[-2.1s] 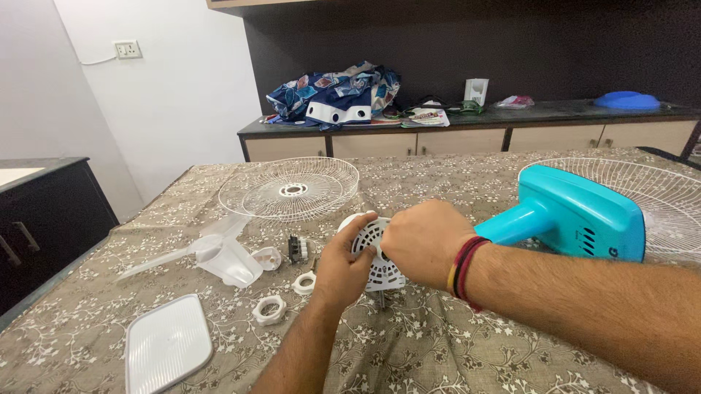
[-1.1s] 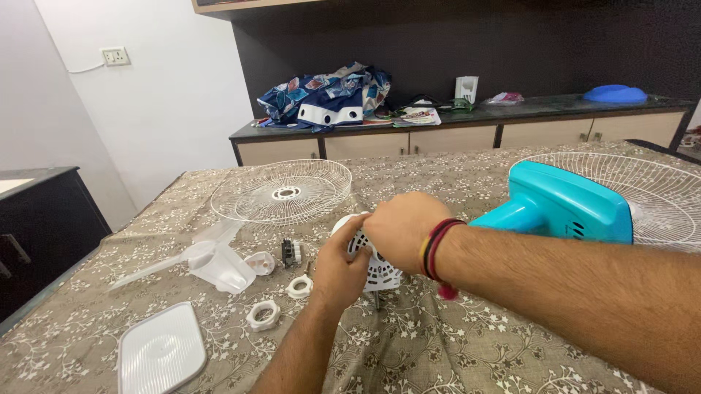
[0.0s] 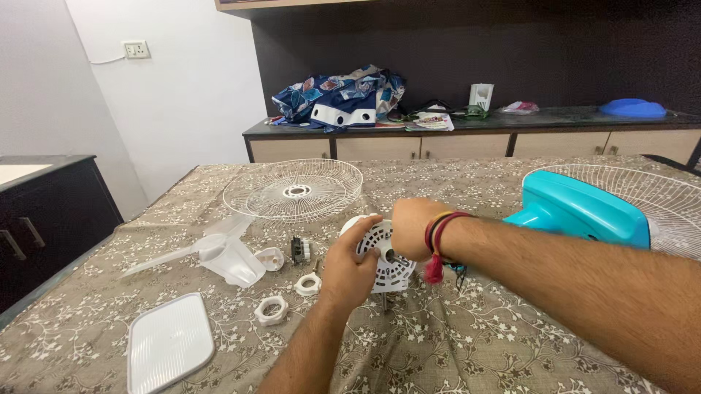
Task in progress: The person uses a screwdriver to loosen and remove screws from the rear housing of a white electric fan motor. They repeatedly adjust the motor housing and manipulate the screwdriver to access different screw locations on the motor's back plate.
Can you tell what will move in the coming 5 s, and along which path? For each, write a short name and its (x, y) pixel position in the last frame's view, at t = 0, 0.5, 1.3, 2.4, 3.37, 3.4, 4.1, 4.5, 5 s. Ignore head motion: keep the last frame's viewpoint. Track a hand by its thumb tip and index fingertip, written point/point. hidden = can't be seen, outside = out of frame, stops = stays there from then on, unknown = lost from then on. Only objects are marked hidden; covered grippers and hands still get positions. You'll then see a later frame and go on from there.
white fan motor: (383, 256) (379, 255) (354, 259) (379, 262) (381, 262) (382, 261) (372, 265) stops
yellow-handled screwdriver: hidden hidden (397, 257) (430, 270) (432, 271) (433, 272) (440, 264) (431, 260) (418, 255)
left hand: (377, 251)/(381, 217) (376, 249)/(377, 216) (344, 273)/(325, 235) (352, 286)/(335, 244) (379, 315)/(354, 248) (381, 315)/(354, 248) (369, 302)/(340, 253) (361, 301)/(343, 249) (361, 301)/(342, 247)
right hand: (406, 245)/(412, 240) (408, 250)/(410, 249) (381, 286)/(376, 265) (395, 302)/(407, 267) (420, 291)/(415, 281) (420, 290)/(416, 281) (441, 275)/(436, 262) (403, 270)/(402, 274) (418, 247)/(413, 248)

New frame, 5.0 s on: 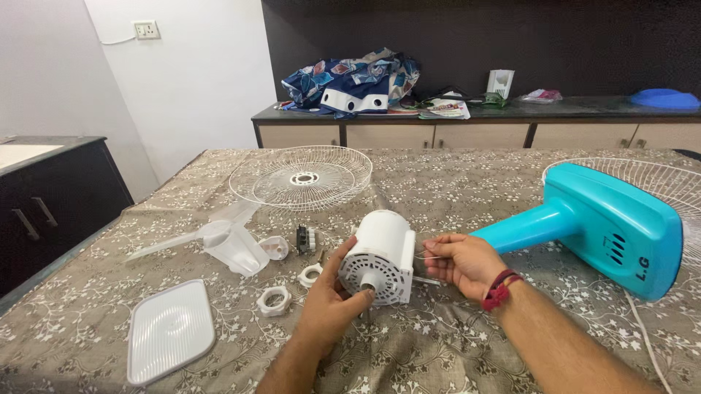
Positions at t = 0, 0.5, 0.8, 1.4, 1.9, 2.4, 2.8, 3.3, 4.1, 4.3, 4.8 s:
white fan motor: (380, 258) (393, 259) (391, 260) (393, 258) (392, 258) (384, 254) (377, 255) (386, 249) (364, 264) (365, 261) (368, 266)
left hand: (370, 297)/(352, 240) (360, 271)/(359, 249) (359, 274)/(358, 248) (367, 276)/(358, 251) (364, 279)/(360, 254) (359, 278)/(359, 254) (347, 272)/(344, 253) (348, 245)/(349, 242) (326, 236)/(327, 248) (326, 232)/(323, 239) (309, 257)/(310, 256)
right hand: (430, 243)/(426, 243) (432, 284)/(434, 285) (427, 294)/(419, 283) (435, 287)/(430, 276) (409, 298)/(418, 238) (402, 288)/(393, 225) (388, 305)/(390, 222) (390, 268)/(375, 217) (359, 239)/(364, 209) (355, 233)/(371, 212) (363, 204)/(361, 185)

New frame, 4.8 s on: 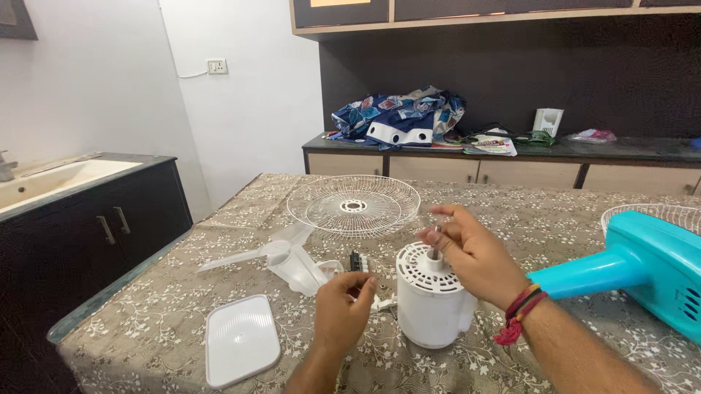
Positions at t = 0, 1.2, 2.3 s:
white ribbed plastic lid: (241, 340) (241, 340) (232, 327)
left hand: (374, 281)/(373, 280) (326, 293)/(302, 284) (303, 289)/(270, 278)
right hand: (431, 236)/(428, 219) (450, 231)/(435, 235) (450, 234)/(436, 239)

